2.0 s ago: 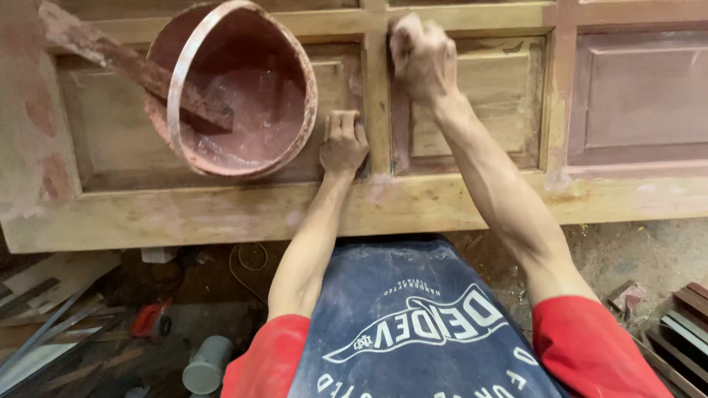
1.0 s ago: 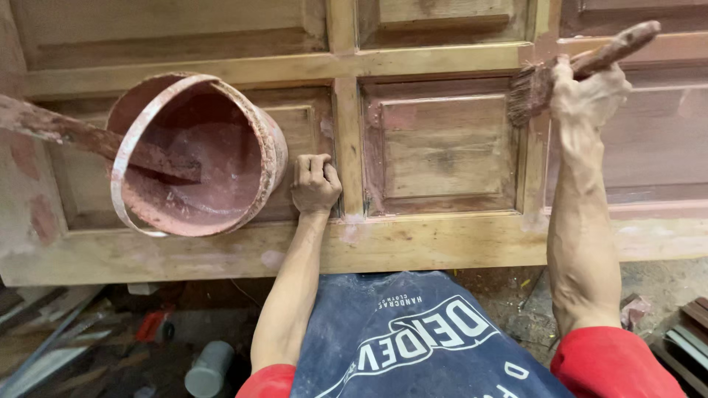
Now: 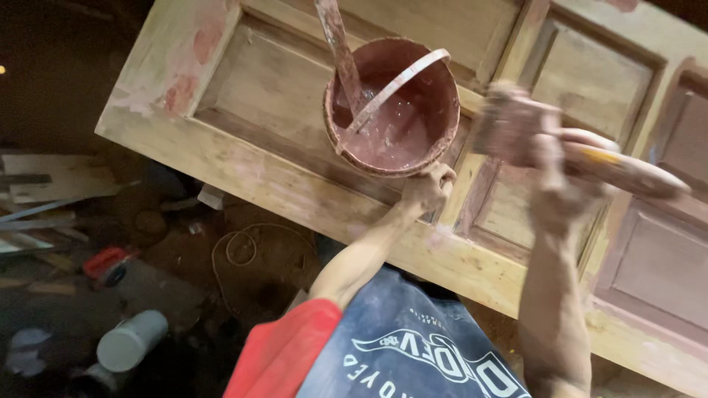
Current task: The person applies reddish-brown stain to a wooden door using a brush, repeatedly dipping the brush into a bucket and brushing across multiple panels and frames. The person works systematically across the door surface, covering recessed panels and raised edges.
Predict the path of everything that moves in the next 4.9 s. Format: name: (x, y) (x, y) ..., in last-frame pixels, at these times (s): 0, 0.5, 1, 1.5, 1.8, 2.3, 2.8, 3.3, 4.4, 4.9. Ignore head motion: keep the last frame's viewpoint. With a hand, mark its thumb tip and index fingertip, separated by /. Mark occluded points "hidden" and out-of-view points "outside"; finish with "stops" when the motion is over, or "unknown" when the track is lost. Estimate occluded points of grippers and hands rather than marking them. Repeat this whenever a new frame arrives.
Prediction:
wide stain-covered paintbrush: (559, 149) (430, 76) (514, 141) (606, 278) (640, 315) (664, 254) (641, 259) (559, 148) (576, 151) (528, 240)
left hand: (449, 181)/(452, 178) (367, 122)/(363, 101) (440, 206)/(444, 204) (472, 203)/(475, 197) (484, 191)/(483, 183) (480, 192)/(478, 184) (482, 187)/(480, 178) (484, 186)/(479, 177) (484, 185)/(484, 179) (485, 179)/(488, 172)
right hand: (551, 136)/(564, 136) (425, 74)/(431, 75) (498, 134)/(503, 150) (621, 279)/(615, 280) (637, 307)/(642, 307) (665, 250)/(660, 249) (644, 252)/(639, 253) (566, 149)/(561, 146) (564, 148)/(575, 146) (517, 240)/(527, 235)

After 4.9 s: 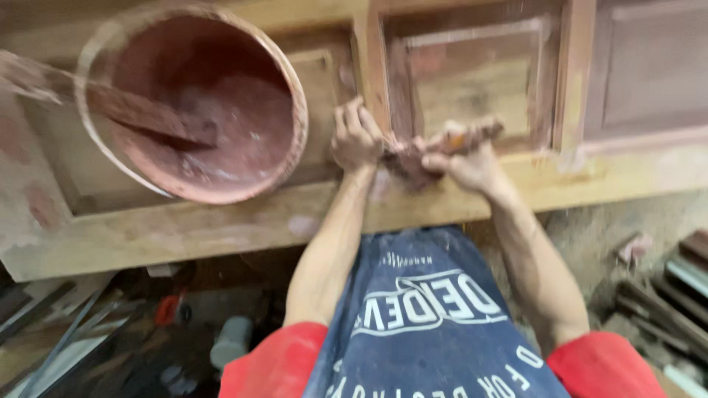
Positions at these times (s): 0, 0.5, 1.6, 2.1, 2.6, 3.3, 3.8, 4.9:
wide stain-covered paintbrush: (434, 151) (529, 143) (550, 134) (521, 154) (465, 155) outside (541, 147) (440, 120)
left hand: (360, 110)/(360, 99) (364, 115)/(361, 105) (363, 119)/(362, 109) (364, 117)/(366, 106) (371, 108)/(369, 100) (374, 106)/(367, 101) (375, 105)/(367, 101) (362, 105)/(362, 98)
right hand: (421, 159)/(431, 146) (513, 151)/(532, 154) (558, 117)/(553, 128) (517, 138)/(511, 149) (460, 151)/(464, 148) outside (545, 150)/(546, 149) (438, 120)/(442, 122)

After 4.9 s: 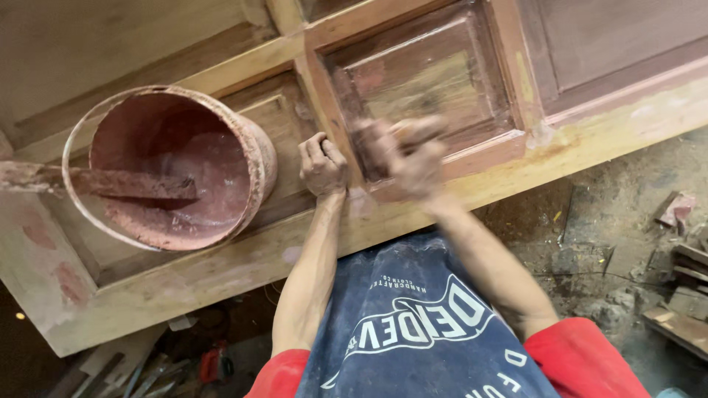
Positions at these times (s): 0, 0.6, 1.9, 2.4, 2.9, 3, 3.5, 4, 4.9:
wide stain-covered paintbrush: (389, 136) (372, 107) (200, 88) (178, 137) (235, 162) (248, 157) (449, 120) (530, 73) (351, 62)
left hand: (324, 140)/(322, 133) (326, 141)/(324, 134) (324, 146)/(323, 139) (329, 142)/(330, 134) (332, 150)/(330, 145) (331, 152)/(329, 147) (325, 151)/(322, 149) (325, 141)/(321, 141) (327, 131)/(323, 131)
right hand: (387, 137)/(393, 137) (365, 112)/(371, 114) (204, 101)/(210, 90) (194, 155)/(185, 151) (233, 178)/(237, 165) (250, 164)/(256, 162) (436, 115)/(453, 99) (525, 58)/(521, 61) (346, 59)/(352, 62)

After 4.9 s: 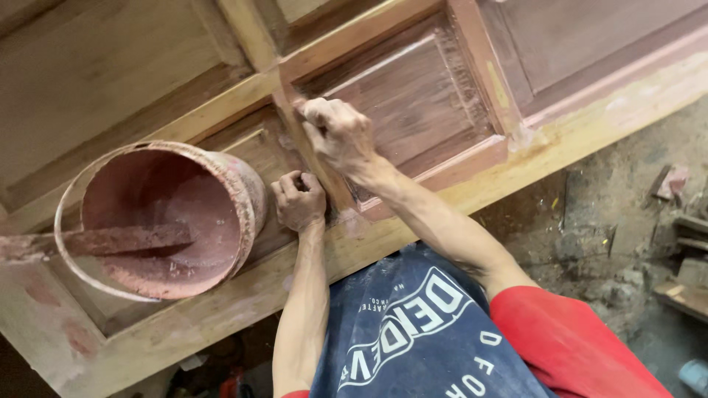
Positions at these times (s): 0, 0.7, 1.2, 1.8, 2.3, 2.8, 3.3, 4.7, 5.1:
wide stain-covered paintbrush: (312, 114) (513, 107) (282, 96) (479, 25) (462, 125) (330, 76) (369, 194) (473, 131) (490, 82)
left hand: (303, 174)/(300, 175) (302, 179)/(298, 179) (298, 178)/(296, 180) (302, 179)/(302, 181) (303, 179)/(299, 178) (297, 184)/(296, 181) (299, 182)/(298, 178) (301, 171)/(300, 174) (303, 156)/(298, 162)
right hand: (307, 112)/(313, 114) (499, 99)/(496, 108) (284, 91)/(276, 78) (470, 19)/(470, 21) (456, 126)/(470, 94) (309, 89)/(317, 91) (373, 200)/(369, 182) (460, 129)/(463, 136) (484, 75)/(482, 83)

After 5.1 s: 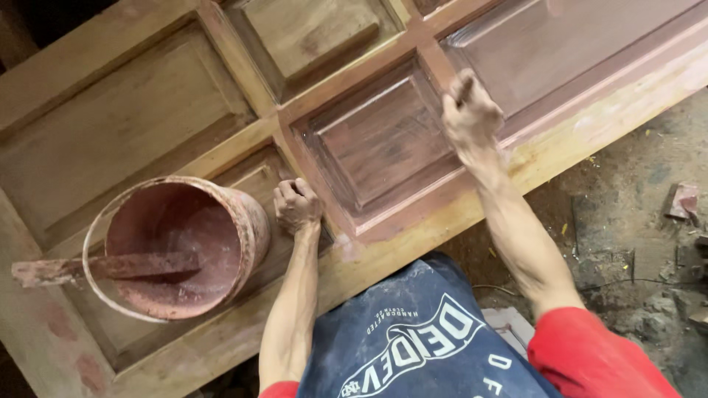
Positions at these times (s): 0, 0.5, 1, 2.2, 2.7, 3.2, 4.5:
wide stain-covered paintbrush: (460, 93) (449, 128) (384, 201) (173, 232) (240, 177) (320, 34) outside
left hand: (300, 181)/(297, 187) (303, 169)/(298, 174) (311, 171)/(308, 177) (305, 167)/(305, 172) (303, 157)/(303, 163) (306, 165)/(306, 172) (306, 169)/(306, 175)
right hand: (454, 87)/(454, 94) (458, 126)/(457, 118) (391, 202)/(388, 182) (182, 241)/(175, 242) (237, 169)/(241, 169) (312, 37)/(312, 29) outside/(403, 0)

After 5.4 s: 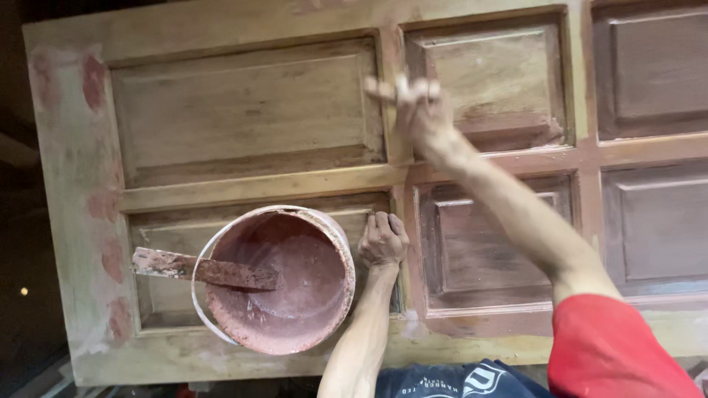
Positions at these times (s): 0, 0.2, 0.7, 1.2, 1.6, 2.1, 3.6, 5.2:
wide stain-covered paintbrush: (393, 95) (421, 122) (417, 10) (447, 134) (430, 49) hidden (429, 28) hidden
left hand: (392, 216)/(387, 222) (392, 216)/(387, 223) (390, 218)/(386, 225) (387, 221)/(383, 228) stops
right hand: (406, 89)/(382, 74) (417, 131)/(426, 133) outside (436, 134)/(444, 145) (426, 45)/(429, 51) unknown

